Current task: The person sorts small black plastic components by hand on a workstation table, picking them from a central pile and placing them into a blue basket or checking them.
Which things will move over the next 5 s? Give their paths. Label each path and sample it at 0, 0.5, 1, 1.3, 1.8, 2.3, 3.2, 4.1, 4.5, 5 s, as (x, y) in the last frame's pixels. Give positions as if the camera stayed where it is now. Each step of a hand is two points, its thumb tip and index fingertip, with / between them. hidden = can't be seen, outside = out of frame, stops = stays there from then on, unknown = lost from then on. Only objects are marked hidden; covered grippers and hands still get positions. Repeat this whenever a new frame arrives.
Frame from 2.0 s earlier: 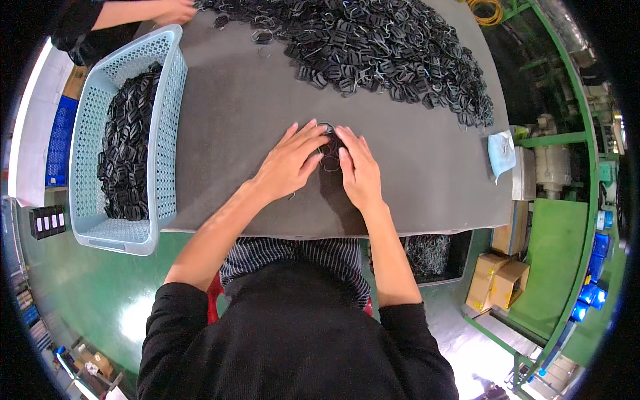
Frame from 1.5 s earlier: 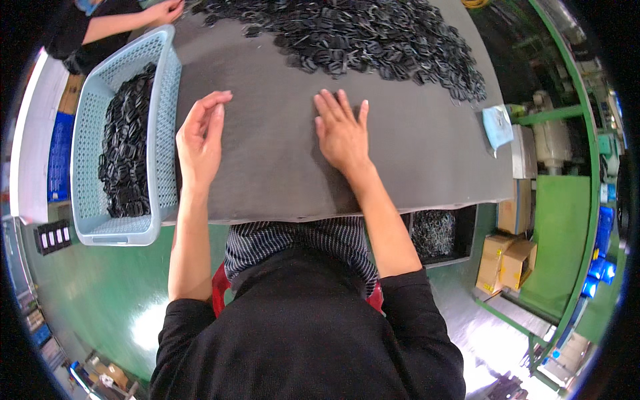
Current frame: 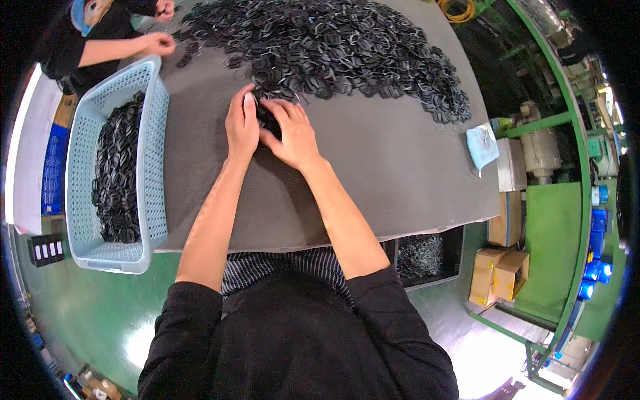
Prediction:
batch of black buckles and hooks: (268, 115) (286, 144) (265, 151) (298, 148) stops
handful of black buckles: hidden hidden hidden hidden (404, 122) (389, 120) (337, 105) (364, 142) (374, 141) (365, 168)
handful of black buckles: hidden hidden hidden hidden hidden hidden hidden hidden (290, 117) (220, 126)
left hand: (247, 96)/(251, 87) (275, 152)/(271, 136) (246, 116)/(245, 113) (327, 108)/(323, 97) (352, 125)/(346, 100) (293, 105)/(296, 100) (317, 91)/(303, 91) (337, 126)/(323, 120) (314, 89)/(315, 100) (338, 161)/(333, 140)
right hand: (263, 133)/(267, 103) (357, 101)/(359, 94) (307, 129)/(308, 120) (376, 122)/(374, 111) (413, 122)/(414, 117) (387, 107)/(380, 104) (332, 110)/(347, 105) (360, 142)/(374, 140) (359, 147)/(363, 141) (359, 179)/(372, 164)

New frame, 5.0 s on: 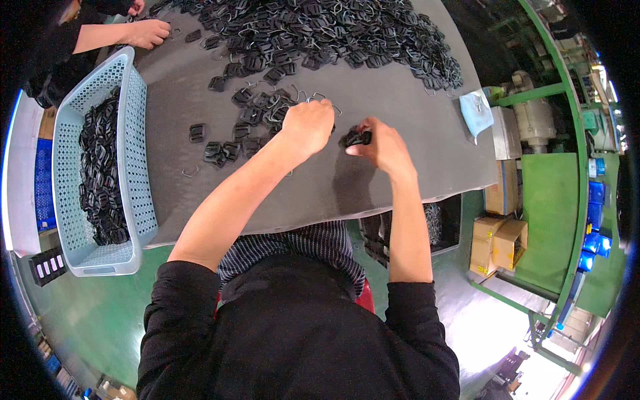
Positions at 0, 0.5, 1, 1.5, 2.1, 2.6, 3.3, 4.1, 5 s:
handful of black buckles: (356, 138) (180, 105) hidden hidden hidden hidden hidden hidden hidden
handful of black buckles: (197, 106) (109, 143) hidden hidden hidden hidden hidden hidden hidden
handful of black buckles: hidden hidden hidden (312, 63) (317, 89) (290, 68) (319, 83) (265, 53) (315, 86)
handful of black buckles: hidden hidden hidden (217, 73) (246, 62) (218, 76) (230, 88) hidden (224, 105)
left hand: (327, 132)/(320, 111) (105, 142)/(102, 136) (208, 80)/(197, 70) (211, 60)/(220, 60) (256, 65)/(247, 58) (230, 75)/(224, 74) (236, 90)/(219, 88) (233, 68)/(219, 69) (223, 106)/(210, 105)
right hand: (351, 149)/(363, 133) (167, 130)/(183, 102) (270, 59)/(292, 37) (323, 58)/(318, 60) (317, 79)/(320, 85) (277, 76)/(287, 67) (303, 60)/(301, 60) (266, 55)/(277, 54) (315, 93)/(324, 82)

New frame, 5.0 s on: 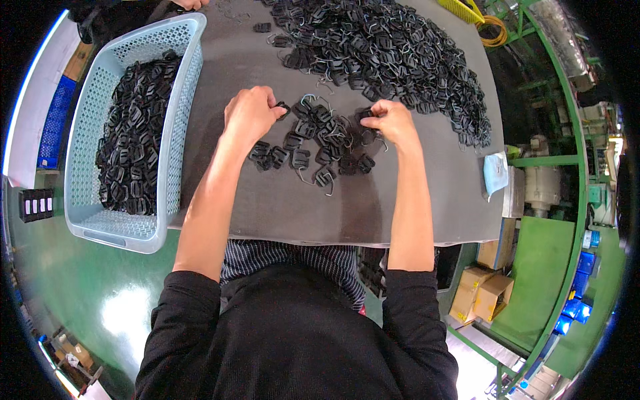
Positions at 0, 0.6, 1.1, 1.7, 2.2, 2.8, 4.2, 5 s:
handful of black buckles: (366, 116) (142, 107) hidden hidden hidden hidden hidden hidden
handful of black buckles: (281, 108) (125, 191) hidden hidden hidden hidden hidden hidden
handful of black buckles: hidden hidden (319, 123) (339, 110) (375, 114) (413, 126) (406, 138) (311, 124)
handful of black buckles: hidden hidden hidden (313, 104) (282, 96) (330, 116) (289, 141) (251, 119)
left hand: (280, 109)/(267, 103) (144, 167)/(136, 167) (301, 139)/(294, 127) (312, 105)/(305, 91) (291, 87)/(293, 89) (335, 112)/(324, 100) (295, 148)/(285, 133) (258, 119)/(243, 111)
right hand: (365, 123)/(375, 114) (120, 106)/(131, 67) (321, 131)/(318, 112) (338, 112)/(344, 100) (387, 115)/(391, 118) (418, 118)/(415, 123) (406, 123)/(398, 122) (307, 128)/(310, 126)

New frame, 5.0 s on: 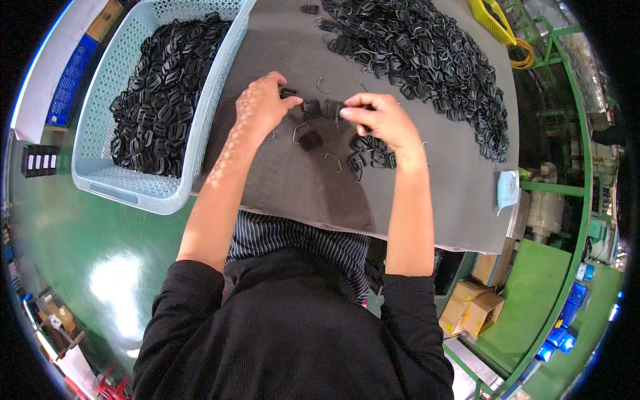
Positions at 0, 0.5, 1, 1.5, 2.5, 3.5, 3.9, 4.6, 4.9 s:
handful of black buckles: (350, 110) (399, 113) (319, 86) hidden hidden hidden hidden hidden hidden
handful of black buckles: (288, 94) (283, 106) (292, 135) hidden hidden hidden hidden hidden hidden
handful of black buckles: hidden hidden hidden hidden (291, 101) (327, 124) (315, 122) (352, 134) (334, 125)
handful of black buckles: hidden hidden hidden hidden hidden (413, 107) (372, 111) (422, 137) (436, 144)
left hand: (296, 96)/(281, 85) (294, 114)/(277, 98) (301, 134)/(285, 122) (287, 142)/(281, 120) (290, 91)/(300, 85) (331, 129)/(324, 115) (340, 106)/(337, 116) (352, 142)/(347, 130) (360, 111)/(360, 119)
right hand: (345, 113)/(347, 111) (395, 100)/(387, 100) (311, 99)/(316, 85) (336, 52)/(340, 23) (420, 105)/(413, 106) (390, 112)/(396, 110) (370, 114)/(379, 111) (422, 136)/(425, 138) (444, 141)/(439, 142)

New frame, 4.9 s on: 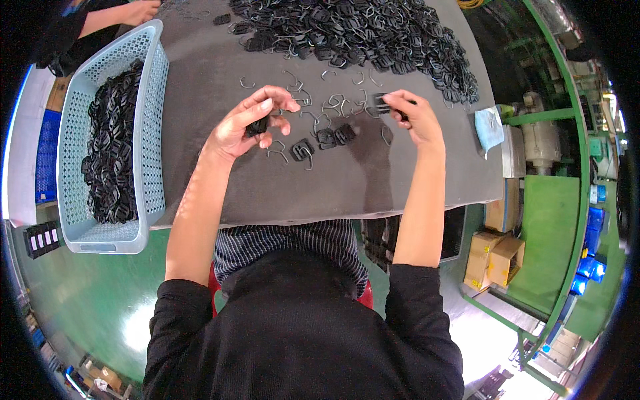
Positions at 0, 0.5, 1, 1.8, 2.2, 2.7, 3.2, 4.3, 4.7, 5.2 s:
handful of black buckles: (257, 124) (293, 118) (263, 124) hidden hidden hidden hidden hidden hidden hidden
handful of black buckles: (384, 103) (347, 128) (400, 125) (105, 122) hidden hidden hidden hidden hidden hidden
bunch of metal hooks: (325, 104) (325, 104) (325, 104) (325, 104) (325, 104) (325, 104) (338, 109) hidden hidden hidden
left hand: (276, 100)/(282, 107) (298, 119)/(287, 119) (276, 92)/(284, 105) (213, 187)/(207, 171) (249, 118)/(224, 92) (308, 160)/(277, 106) (336, 107)/(322, 63) (255, 120)/(262, 105) (337, 112)/(345, 105) (392, 116)/(400, 102)
right hand: (389, 97)/(387, 100) (345, 135)/(353, 129) (396, 111)/(396, 117) (106, 143)/(111, 99) (320, 146)/(333, 128) (172, 114)/(171, 69) (358, 93)/(368, 72) (428, 169)/(436, 154) (474, 178)/(477, 173) (469, 70)/(463, 73)

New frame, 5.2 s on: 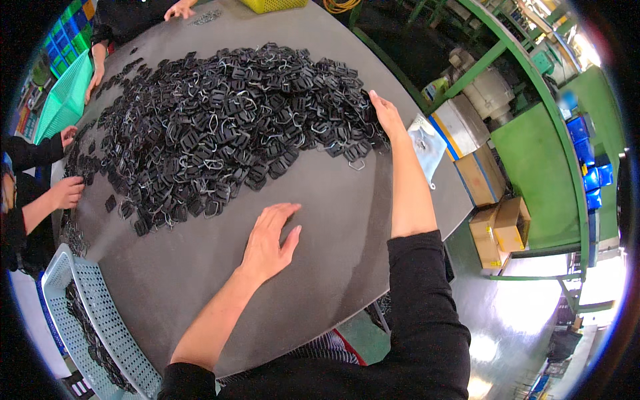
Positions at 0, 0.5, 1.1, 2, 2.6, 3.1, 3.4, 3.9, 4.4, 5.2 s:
batch of black buckles and hooks: (362, 128) (288, 223) (197, 333) stops
handful of black buckles: hidden hidden hidden (159, 262) (159, 257) (212, 241) (166, 270) (198, 238) (196, 241) (194, 246)
handful of black buckles: hidden hidden hidden (239, 215) (284, 202) (317, 204) (235, 225) (336, 210) (306, 206) (274, 256)
left hand: (295, 229)/(296, 209) (299, 249)/(274, 207) (159, 278)/(156, 262) (155, 250)/(160, 233) (150, 252)/(153, 233) (213, 242)/(201, 240) (155, 260)/(166, 246) (216, 235)/(213, 229) (289, 201)/(279, 186) (202, 247)/(192, 238)
right hand: (371, 91)/(369, 95) (289, 183)/(283, 182) (227, 245)/(218, 221) (239, 227)/(242, 205) (279, 200)/(280, 194) (312, 198)/(315, 190) (237, 224)/(237, 214) (339, 202)/(336, 194) (295, 216)/(315, 208) (258, 239)/(255, 236)

